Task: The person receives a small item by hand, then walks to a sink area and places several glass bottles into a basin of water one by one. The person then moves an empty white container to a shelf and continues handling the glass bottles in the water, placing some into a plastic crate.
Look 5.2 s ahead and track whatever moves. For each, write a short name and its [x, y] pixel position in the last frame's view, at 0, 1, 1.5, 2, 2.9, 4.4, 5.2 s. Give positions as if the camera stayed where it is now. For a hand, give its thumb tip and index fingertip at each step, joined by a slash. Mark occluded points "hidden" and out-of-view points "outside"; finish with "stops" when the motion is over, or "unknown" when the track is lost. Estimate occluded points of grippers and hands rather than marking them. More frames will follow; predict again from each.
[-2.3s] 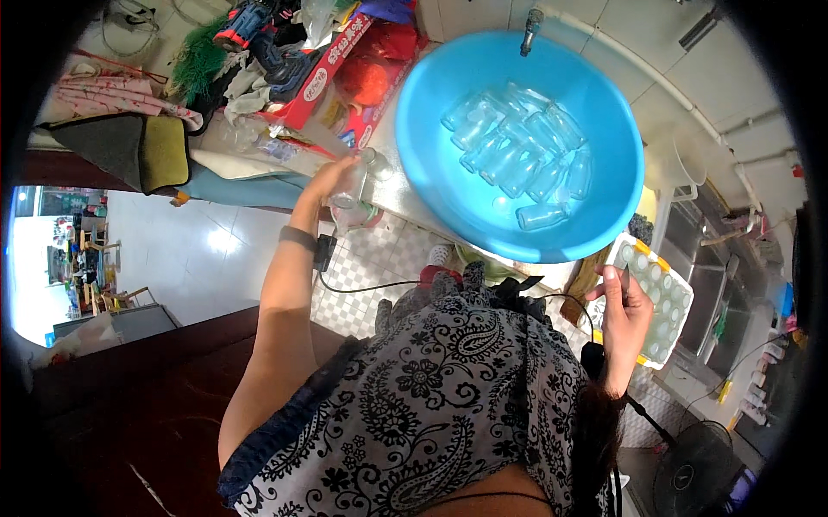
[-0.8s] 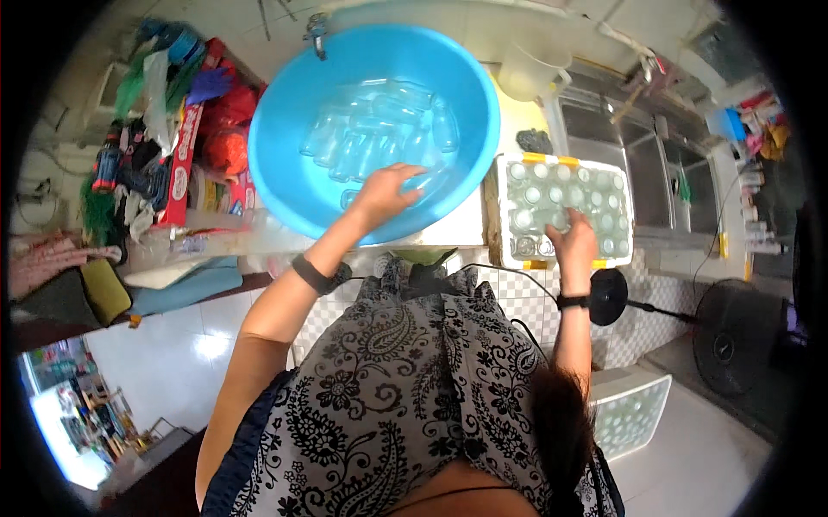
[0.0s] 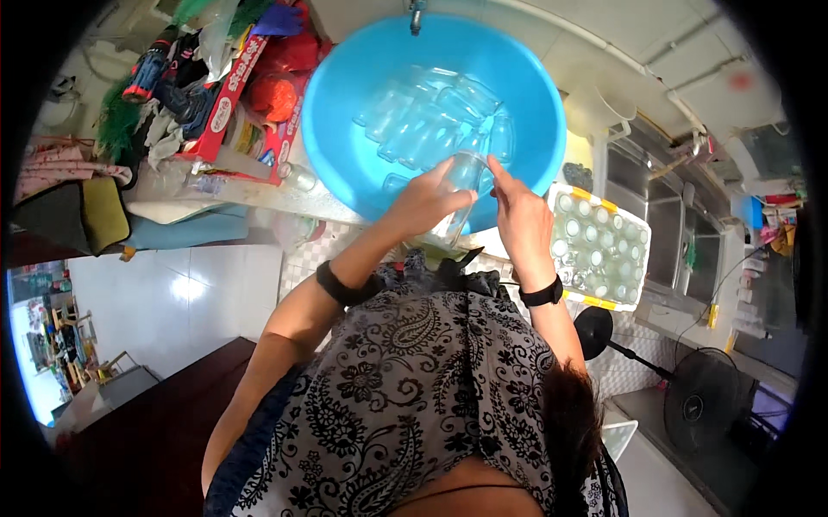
clear glass bottle: [458, 196] [381, 166] [378, 160] [378, 160] [378, 160] hidden hidden
clear glass bottle: hidden [560, 251] [498, 176] [467, 193] [427, 191] [433, 196] [433, 196]
left hand: [473, 195]/[460, 161] [379, 171]/[391, 151] [513, 203]/[488, 136] [482, 209]/[464, 159] [444, 203]/[441, 194] [376, 183]/[394, 164] [382, 207]/[390, 192]
right hand: [508, 194]/[501, 157] [557, 249]/[574, 244] [560, 200]/[563, 162] [516, 195]/[507, 157] [564, 224]/[569, 206] [554, 229]/[557, 210] [583, 255]/[587, 240]

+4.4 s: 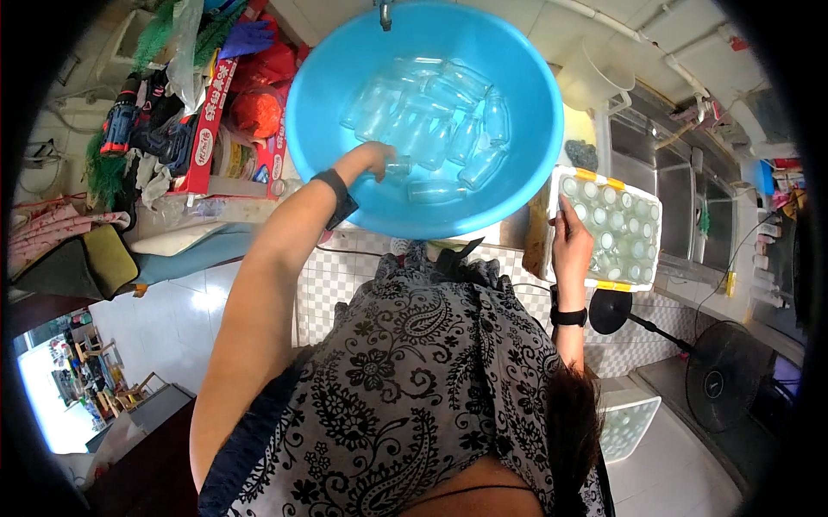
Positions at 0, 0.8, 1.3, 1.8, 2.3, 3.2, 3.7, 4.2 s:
left hand: [375, 185]/[391, 163] [385, 208]/[391, 190] [387, 195]/[374, 184] [392, 200]/[376, 186] [369, 176]/[381, 162] [358, 191]/[375, 171] [443, 205]/[443, 188] [435, 197]/[438, 174]
right hand: [561, 217]/[563, 197] [594, 240]/[597, 224] [594, 257]/[597, 243] [582, 220]/[590, 209] [565, 220]/[582, 209] [570, 237]/[586, 226] stops

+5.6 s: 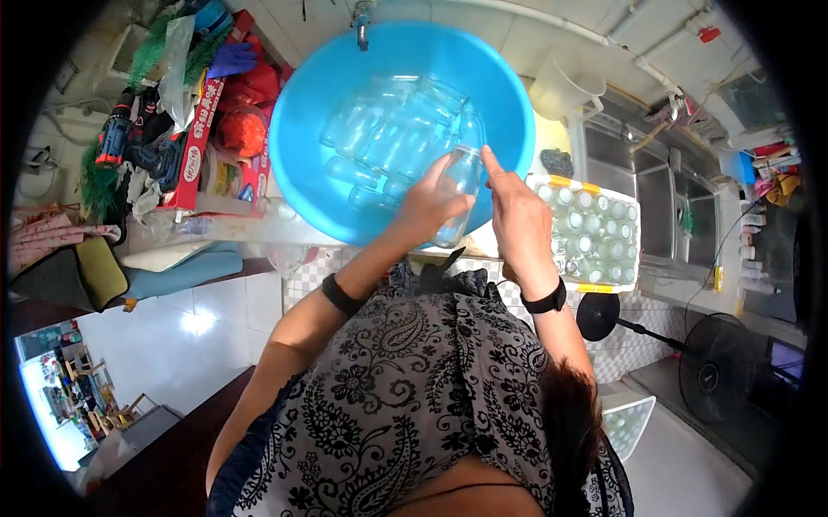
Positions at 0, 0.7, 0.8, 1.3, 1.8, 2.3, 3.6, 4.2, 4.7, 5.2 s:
clear glass bottle: [457, 195] [445, 161] [434, 159] hidden hidden hidden hidden hidden hidden hidden
clear glass bottle: hidden hidden hidden [537, 202] [537, 192] [469, 199] [447, 118] hidden hidden hidden
clear glass bottle: hidden hidden hidden hidden hidden hidden [579, 222] [481, 185] [449, 197] [420, 132]
left hand: [470, 201]/[455, 159] [464, 163]/[438, 139] [455, 150]/[426, 131] [468, 143]/[461, 122] [553, 189]/[543, 156] [473, 164]/[476, 167] [461, 121]/[441, 104] [495, 158]/[493, 145] [447, 163]/[449, 165] [421, 96]/[417, 110]
right hand: [498, 192]/[487, 151] [601, 232]/[609, 226] [567, 217]/[577, 210] [534, 206]/[545, 190] [573, 199]/[580, 163] [505, 181]/[501, 156] [570, 226]/[589, 212] [530, 183]/[518, 143] [491, 183]/[475, 152] [585, 194]/[594, 186]

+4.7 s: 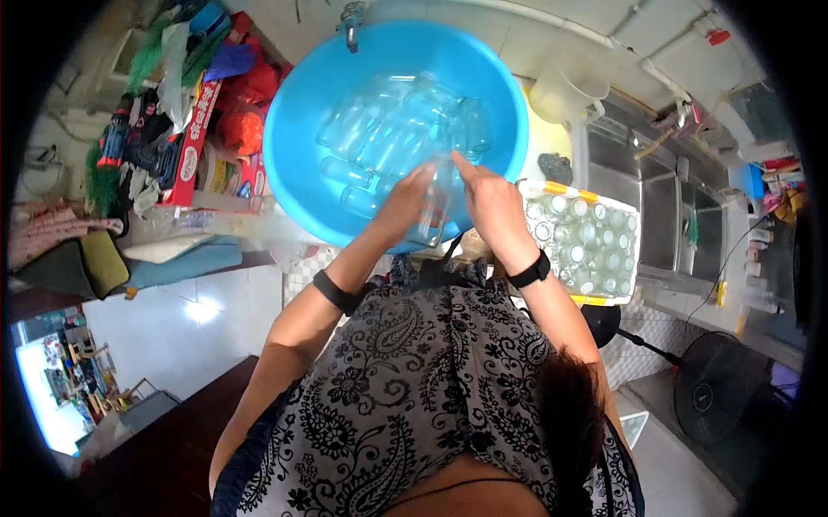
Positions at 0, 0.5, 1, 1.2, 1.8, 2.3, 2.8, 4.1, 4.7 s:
clear glass bottle: [433, 200] [414, 134] [433, 99] [437, 100] hidden hidden hidden hidden hidden
clear glass bottle: hidden hidden [577, 240] [578, 237] [556, 192] [446, 199] [406, 115] [252, 220] [358, 119]
left hand: [430, 166]/[436, 168] [415, 98]/[413, 112] [433, 78]/[434, 81] [445, 89]/[447, 88] [552, 215]/[570, 165] [462, 175]/[463, 163] [392, 94]/[395, 94] [241, 204]/[260, 199] [348, 95]/[360, 98]
right hand: [475, 187]/[459, 155] [580, 202]/[590, 194] [570, 247]/[590, 236] [572, 243]/[594, 232] [570, 201]/[586, 177] [500, 186]/[492, 151] [583, 202]/[586, 189] [544, 228]/[545, 219] [569, 251]/[573, 243]

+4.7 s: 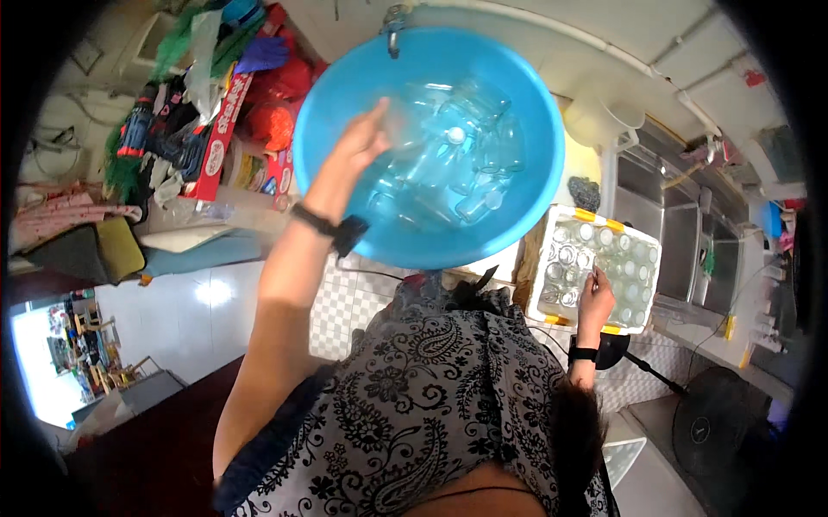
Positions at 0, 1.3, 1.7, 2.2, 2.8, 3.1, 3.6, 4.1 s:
clear glass bottle: hidden [516, 210] [464, 218] [457, 222] [420, 93] [427, 95] hidden hidden
clear glass bottle: hidden hidden hidden hidden hidden [591, 268] [598, 243] [495, 210]
left hand: [384, 101]/[396, 105] [538, 222]/[536, 191] [469, 179]/[479, 189] [469, 187]/[475, 211] [414, 91]/[396, 73] [414, 72]/[417, 77] [455, 125]/[456, 111] [516, 192]/[514, 169]
right hand: [591, 278]/[596, 270] [559, 224]/[563, 190] [510, 214]/[498, 181] [578, 204]/[581, 185] [596, 325]/[602, 318] [590, 275]/[601, 267] [585, 242]/[604, 240] [545, 214]/[537, 173]

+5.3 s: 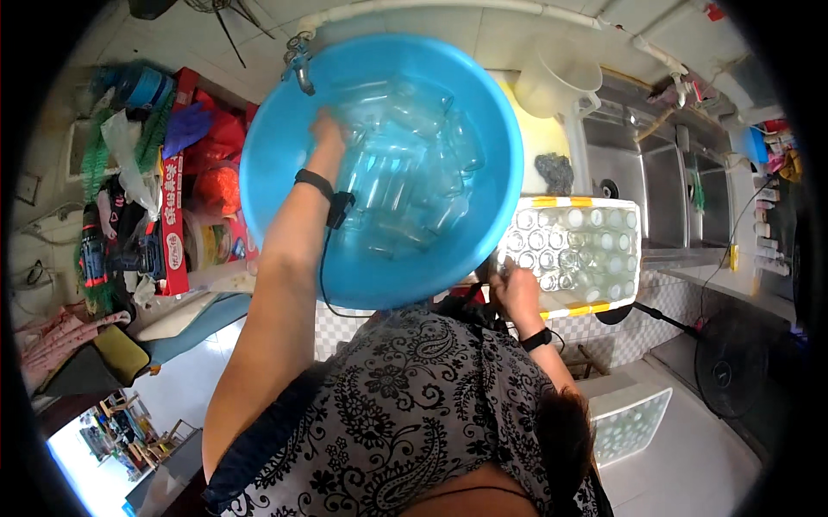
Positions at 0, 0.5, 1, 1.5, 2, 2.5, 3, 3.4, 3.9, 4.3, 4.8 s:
clear glass bottle: hidden hidden hidden [559, 234] [439, 245] [424, 271] [399, 270] [339, 140] [306, 166] [320, 168] hidden
left hand: [321, 106]/[330, 115] [340, 110]/[341, 110] [362, 155]/[365, 146] [447, 216]/[448, 193] [459, 235]/[427, 191] [431, 251]/[425, 226] [421, 237]/[416, 220] [334, 118]/[330, 131] [314, 147]/[311, 145] [342, 178]/[324, 161] [350, 160]/[334, 143]
right hand: [495, 276]/[505, 267] [499, 277]/[508, 260] [529, 236]/[528, 221] [558, 245]/[570, 218] [500, 228]/[483, 190] [460, 252]/[436, 225] [561, 190]/[562, 168] [534, 251]/[543, 249] [530, 260]/[540, 247] [531, 254]/[540, 247] [532, 260]/[540, 258]

